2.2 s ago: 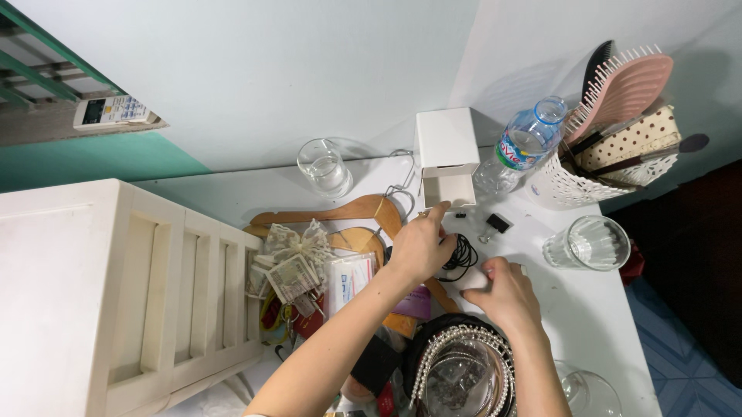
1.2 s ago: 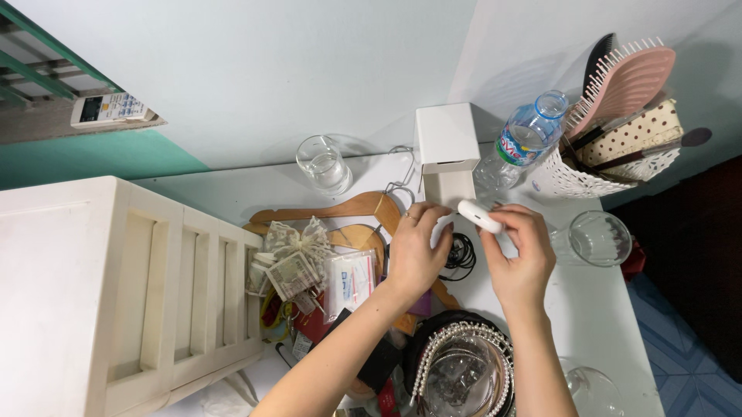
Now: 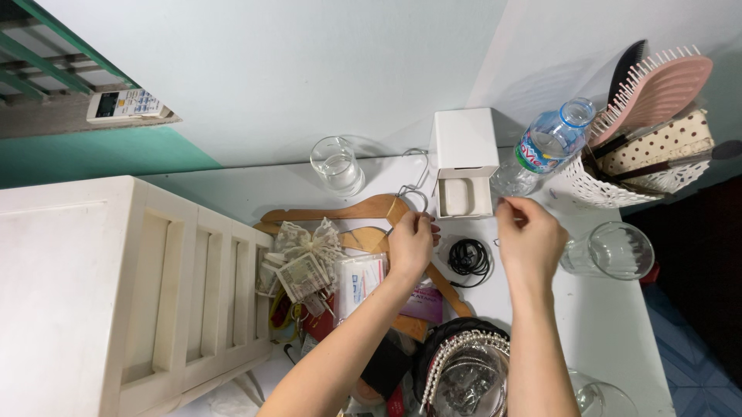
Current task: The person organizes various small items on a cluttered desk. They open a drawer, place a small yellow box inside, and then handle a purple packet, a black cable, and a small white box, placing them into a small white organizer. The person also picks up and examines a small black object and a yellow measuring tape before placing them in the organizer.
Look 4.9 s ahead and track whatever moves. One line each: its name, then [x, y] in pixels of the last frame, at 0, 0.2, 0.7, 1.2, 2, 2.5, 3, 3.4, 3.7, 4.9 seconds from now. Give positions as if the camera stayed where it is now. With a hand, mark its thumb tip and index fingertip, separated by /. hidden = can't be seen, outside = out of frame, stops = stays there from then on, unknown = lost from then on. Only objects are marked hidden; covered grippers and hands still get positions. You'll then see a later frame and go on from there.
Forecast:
coiled black cable: [468, 259] [468, 259] [465, 266] [471, 264] [474, 263] [470, 253] [491, 253] [465, 231] [467, 194] [470, 188]
left hand: [429, 219]/[433, 220] [448, 247]/[441, 235] [455, 261]/[447, 254] [460, 262]/[459, 250] [462, 267]/[464, 258] [450, 284]/[467, 265] [473, 276]/[464, 240] [449, 224]/[452, 206] [455, 189]/[455, 183] [456, 178]/[454, 184]
right hand: [500, 207]/[501, 203] [503, 251]/[512, 246] [481, 258]/[483, 256] [493, 263]/[496, 246] [499, 259]/[489, 243] [500, 265]/[473, 260] [492, 257]/[490, 243] [461, 255]/[481, 219] [474, 215]/[478, 192] [470, 203]/[475, 180]

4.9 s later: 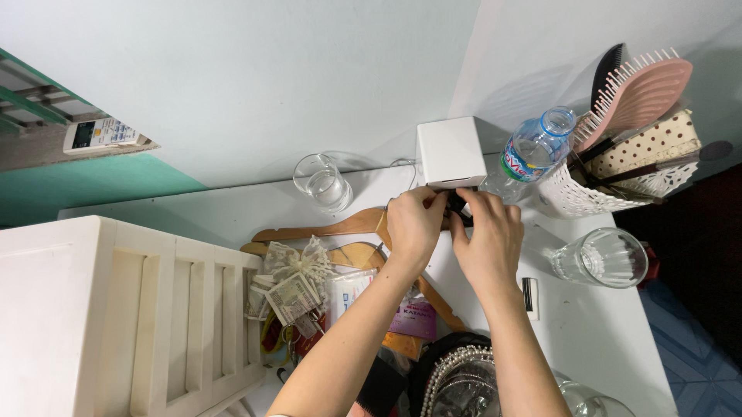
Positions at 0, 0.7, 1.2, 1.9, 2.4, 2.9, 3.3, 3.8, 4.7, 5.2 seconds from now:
left hand: [440, 193]/[439, 198] [443, 219]/[433, 207] [449, 214]/[444, 204] [449, 214]/[446, 196] [436, 239]/[445, 218] [428, 235]/[427, 227] [425, 236]/[443, 201] [424, 218]/[411, 194] [421, 203]/[415, 197] [418, 224]/[427, 179]
right hand: [456, 218]/[460, 195] [463, 213]/[469, 206] [465, 212]/[472, 202] [464, 209]/[461, 197] [471, 224]/[471, 204] [466, 230]/[479, 211] [465, 225]/[475, 208] [464, 219]/[473, 211] [473, 202]/[481, 195] [450, 213]/[458, 191]

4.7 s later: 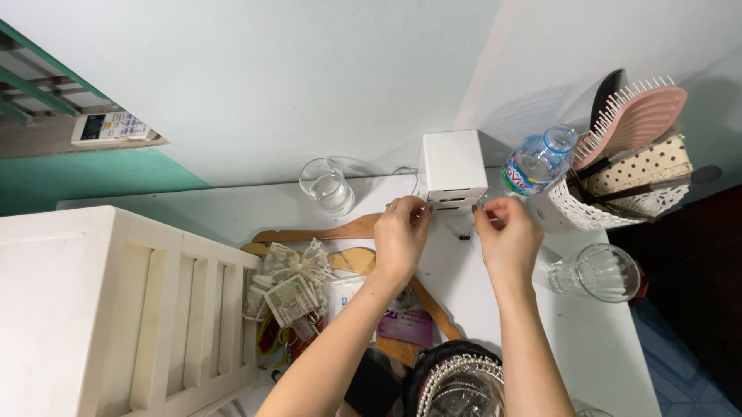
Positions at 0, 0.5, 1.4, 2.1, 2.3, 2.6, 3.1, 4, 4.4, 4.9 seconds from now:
small white organizer drawer: [456, 193] [459, 198] [463, 211] stops
small black binder clip: [464, 236] [464, 236] [464, 236] [461, 246] [470, 262] [448, 271] [460, 211] hidden hidden hidden
left hand: [428, 210]/[421, 203] [424, 229]/[437, 185] [393, 245]/[381, 228] [374, 253]/[373, 251] [392, 258]/[393, 252] [432, 276]/[437, 269] [425, 219]/[433, 206] [441, 239]/[443, 223] [448, 248]/[446, 215] [444, 238]/[444, 227]
right hand: [477, 211]/[485, 205] [455, 220]/[464, 200] [561, 294]/[561, 277] [466, 248]/[469, 242] [485, 270]/[482, 260] [467, 281]/[461, 269] [478, 215]/[476, 202] [498, 247]/[522, 237] [490, 257]/[505, 247] [507, 238]/[518, 225]

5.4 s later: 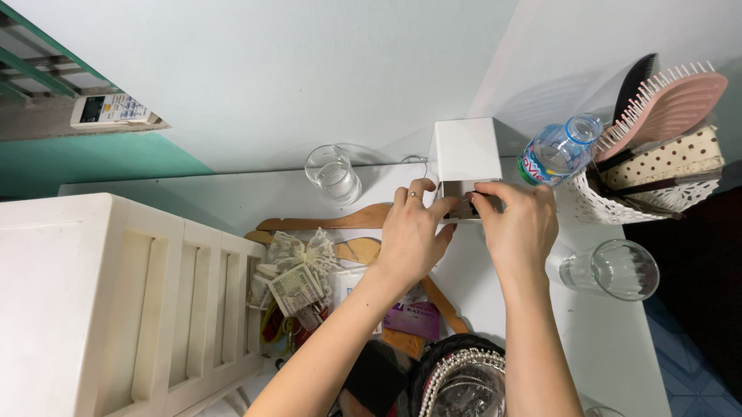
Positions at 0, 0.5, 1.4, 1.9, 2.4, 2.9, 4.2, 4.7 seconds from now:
purple card of hairpins: hidden hidden [503, 283] [484, 273] [485, 211] [457, 197] [470, 189] hidden
flat black rectangular case: [374, 371] [374, 371] [374, 371] [374, 371] [374, 371] [374, 371] [374, 371] [346, 380]
left hand: [446, 229]/[454, 200] [442, 233]/[450, 199] [476, 288]/[476, 288] [466, 271]/[466, 274] [440, 228]/[433, 226] [444, 224]/[437, 226] [376, 308]/[376, 278] [311, 356]/[304, 341]
right hand: [476, 196]/[481, 188] [514, 231]/[520, 216] [507, 291]/[514, 285] [515, 278]/[529, 252] [500, 215]/[512, 204] [474, 203]/[484, 182] [439, 288]/[440, 256] [358, 401]/[360, 337]

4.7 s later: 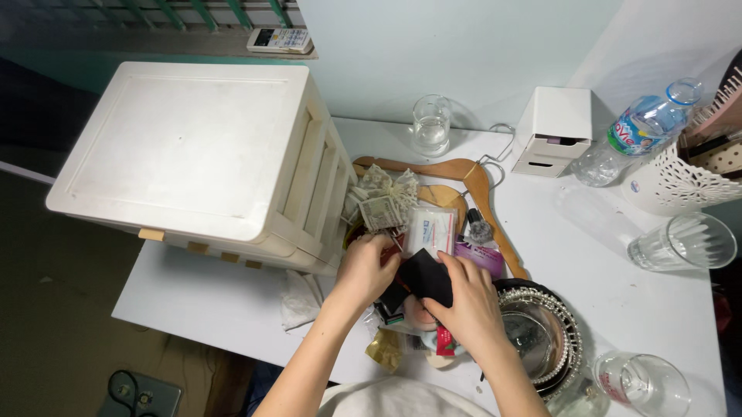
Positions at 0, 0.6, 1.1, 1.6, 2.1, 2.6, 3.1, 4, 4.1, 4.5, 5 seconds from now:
flat black rectangular case: [427, 278] [440, 268] [428, 265] stops
bunch of metal keys: hidden hidden [370, 256] [404, 255] [374, 262] [377, 274] [431, 279] [339, 299] [343, 304] [343, 306] [341, 310]
small white cloth: [300, 300] [300, 300] [300, 300] [300, 300] [300, 300] [300, 300] [300, 300] [300, 300] [300, 300] [329, 301] [361, 309]
wide cream drawer with tan handle: [255, 262] [255, 262] [255, 262] [255, 262] [255, 262] [255, 262] [255, 262] [255, 262] [259, 262] [267, 261] [261, 279]
left hand: [399, 256]/[392, 246] [357, 295]/[356, 275] [359, 294]/[360, 273] [373, 288]/[382, 274] [354, 279]/[363, 273] [343, 276]/[351, 271] [420, 266]/[428, 271] [248, 273]/[260, 265] [254, 268]/[265, 259] [265, 264]/[274, 258] [257, 300]/[266, 299]
right hand: [430, 303]/[442, 251] [454, 283]/[453, 265] [361, 255]/[372, 246] [422, 254]/[415, 248] [388, 263]/[377, 245] [408, 277]/[406, 258] [437, 300]/[450, 265] [343, 295]/[337, 292] [337, 289]/[343, 291] [342, 309]/[361, 305] [329, 312]/[343, 300]

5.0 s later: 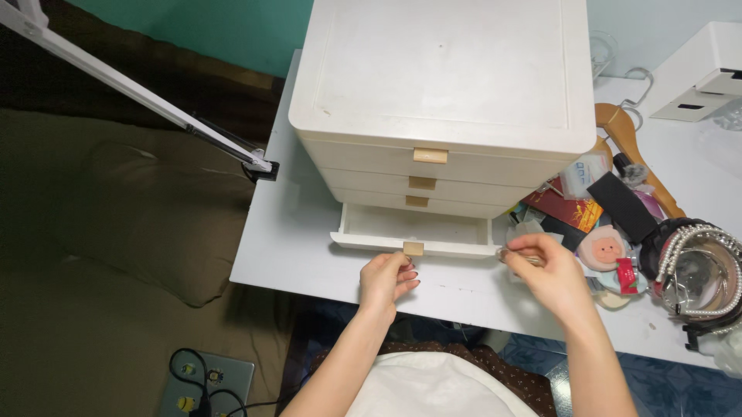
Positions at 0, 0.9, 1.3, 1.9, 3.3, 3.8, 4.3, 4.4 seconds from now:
flat black rectangular case: [621, 206] [621, 206] [621, 206] [621, 206] [608, 204] [641, 197] [627, 191] [618, 189]
bunch of metal keys: [517, 256] [461, 257] [457, 255] hidden hidden hidden hidden hidden
left hand: [406, 258]/[408, 259] [416, 268]/[398, 281] [426, 281]/[403, 285] [423, 232]/[407, 241] [567, 228]/[559, 226] [553, 235]/[545, 230] [527, 249]/[523, 238] [514, 250]/[511, 239]
right hand: [507, 258]/[511, 247] [470, 252]/[466, 248] [466, 246]/[461, 243] [495, 247]/[494, 235] [609, 230]/[628, 198] [649, 219]/[670, 190] [621, 223]/[630, 195] [619, 221]/[622, 197]

